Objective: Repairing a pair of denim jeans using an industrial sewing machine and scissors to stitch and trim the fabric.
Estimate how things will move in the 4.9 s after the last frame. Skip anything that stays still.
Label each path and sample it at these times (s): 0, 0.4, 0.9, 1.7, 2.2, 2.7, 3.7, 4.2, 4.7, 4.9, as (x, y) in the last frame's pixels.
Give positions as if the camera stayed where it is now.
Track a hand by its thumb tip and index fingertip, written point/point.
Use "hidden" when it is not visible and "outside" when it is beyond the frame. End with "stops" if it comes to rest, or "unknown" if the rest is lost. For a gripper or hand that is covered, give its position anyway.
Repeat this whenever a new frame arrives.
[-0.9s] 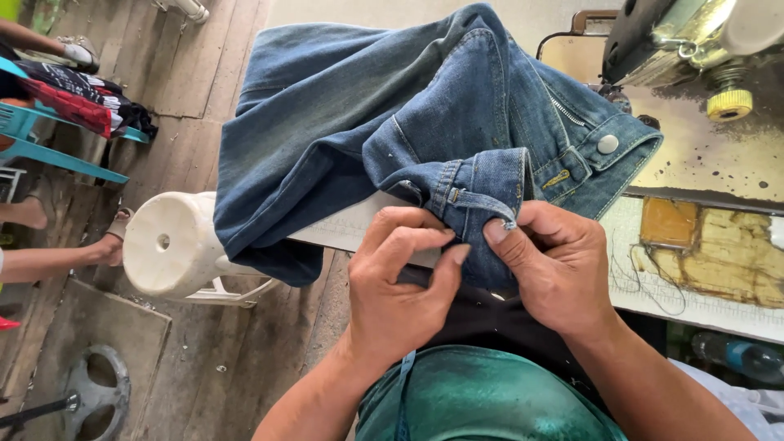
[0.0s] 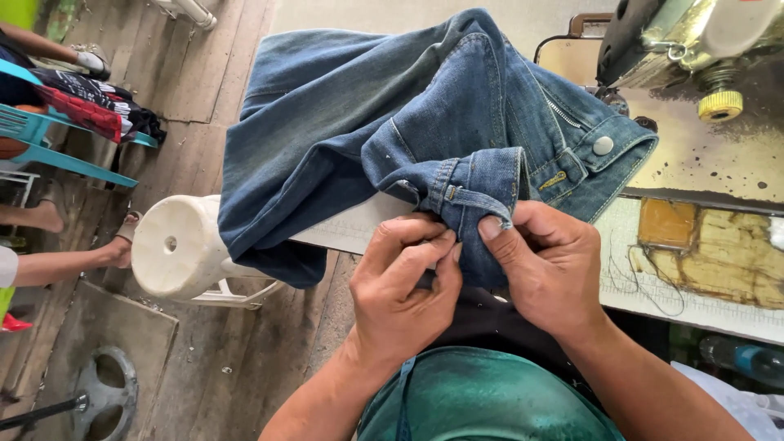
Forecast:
left hand: (451, 241)/(457, 240) (440, 241)/(443, 253) (434, 249)/(441, 253) (454, 257)/(449, 262) (444, 260)/(443, 266) (448, 260)/(443, 261) (451, 256)/(439, 262) (456, 258)/(461, 248) (459, 253)/(460, 253) (457, 270)/(457, 267)
right hand: (486, 214)/(482, 226) (481, 224)/(476, 233) (482, 237)/(482, 243) (480, 240)/(511, 274) (475, 241)/(520, 278) (479, 239)/(489, 261) (480, 235)/(482, 258) (479, 229)/(481, 252) (484, 232)/(483, 253) (489, 225)/(487, 246)

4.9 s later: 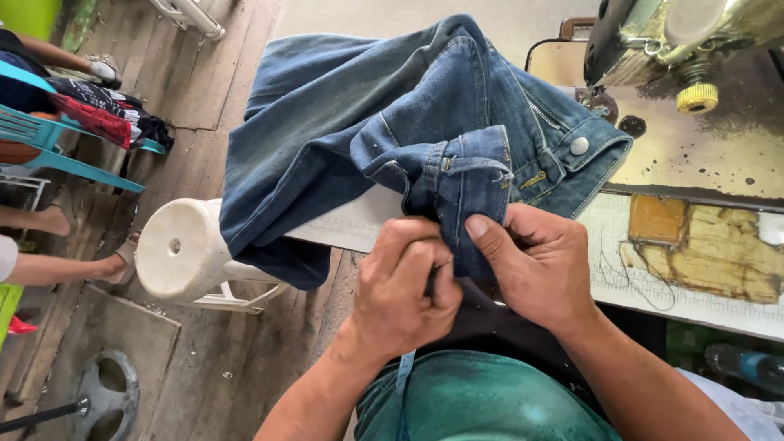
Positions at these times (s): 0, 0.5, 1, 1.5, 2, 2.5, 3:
left hand: (445, 258)/(446, 257) (452, 239)/(459, 230) (443, 233)/(448, 232) (448, 215)/(449, 181) (400, 185)/(406, 192) (441, 210)/(440, 216) (425, 240)/(414, 227)
right hand: (480, 220)/(478, 241) (476, 219)/(476, 238) (478, 213)/(495, 246) (473, 229)/(467, 203) (463, 251)/(454, 207) (464, 256)/(461, 205) (496, 220)/(431, 190)

